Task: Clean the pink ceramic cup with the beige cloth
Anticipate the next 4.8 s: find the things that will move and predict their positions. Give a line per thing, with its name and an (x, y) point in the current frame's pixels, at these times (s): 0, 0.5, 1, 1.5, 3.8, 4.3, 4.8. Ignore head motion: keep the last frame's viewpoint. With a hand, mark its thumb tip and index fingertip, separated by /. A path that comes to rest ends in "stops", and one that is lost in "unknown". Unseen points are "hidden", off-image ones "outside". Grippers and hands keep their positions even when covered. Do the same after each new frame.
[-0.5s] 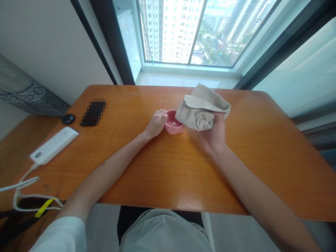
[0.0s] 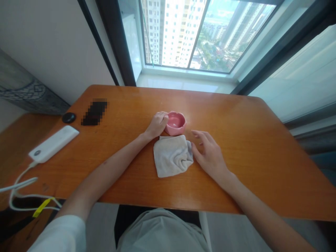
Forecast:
beige cloth: (173, 155) (173, 155) (177, 165) (181, 168) (169, 150) stops
left hand: (167, 115)/(171, 119) (183, 141)/(197, 145) (191, 158)/(190, 161) (201, 154)/(201, 157) (182, 145)/(181, 141) (148, 114)/(146, 106) (147, 113)/(146, 106)
right hand: (191, 145)/(189, 137) (186, 163)/(184, 149) (184, 173)/(188, 161) (193, 180)/(192, 178) (195, 116)/(194, 110) (190, 115)/(193, 107) (190, 115)/(193, 108)

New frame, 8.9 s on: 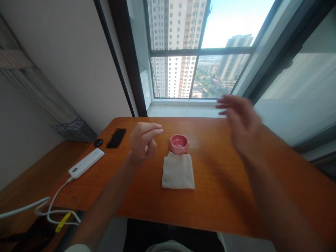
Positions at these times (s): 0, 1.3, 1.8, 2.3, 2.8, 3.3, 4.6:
pink ceramic cup: (178, 144) (178, 143) (237, 135) (239, 137) stops
beige cloth: (178, 172) (178, 172) (178, 172) (180, 168) (282, 169) (284, 172) (284, 172)
right hand: (215, 115)/(210, 106) (177, 151)/(175, 146) (230, 137)/(229, 136) (161, 185)/(160, 163) (257, 158)/(262, 152) (200, 139)/(201, 133) (200, 136)/(201, 132)

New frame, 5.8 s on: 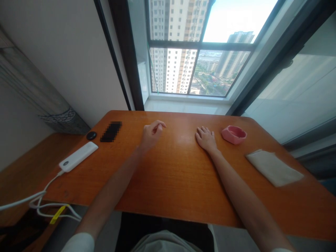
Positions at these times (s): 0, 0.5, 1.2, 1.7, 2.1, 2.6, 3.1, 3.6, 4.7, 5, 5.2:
pink ceramic cup: (234, 134) (234, 134) (232, 133) (191, 133) (176, 140) stops
beige cloth: (274, 168) (274, 168) (274, 168) (274, 168) (274, 168) (274, 168) (229, 161) (176, 170) stops
left hand: (160, 125)/(164, 129) (149, 131)/(150, 132) stops
right hand: (196, 133)/(197, 128) (210, 130)/(209, 124) (238, 135)/(244, 130) (197, 132)/(196, 125) (182, 136)/(178, 129) (254, 143)/(252, 136) (210, 158)/(213, 147) (162, 171)/(165, 156) (206, 137)/(207, 132) stops

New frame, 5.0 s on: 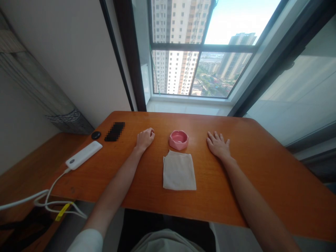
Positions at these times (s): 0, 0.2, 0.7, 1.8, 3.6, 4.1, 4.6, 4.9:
beige cloth: (179, 172) (179, 172) (179, 172) (179, 167) (176, 137) (179, 138) (173, 143) (179, 141)

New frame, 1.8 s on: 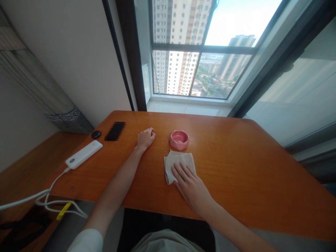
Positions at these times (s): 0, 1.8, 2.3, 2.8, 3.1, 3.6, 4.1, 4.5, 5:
beige cloth: (179, 167) (176, 138) (180, 138) (173, 143) (180, 141) (190, 135) (187, 140) (186, 139) (188, 143)
right hand: (174, 183)/(170, 170) (173, 147)/(174, 130) (175, 146)/(174, 141) (171, 146)/(175, 146) (174, 142)/(181, 148) (187, 133)/(185, 139) (189, 134)/(182, 141) (182, 137)/(181, 143) (188, 132)/(179, 138)

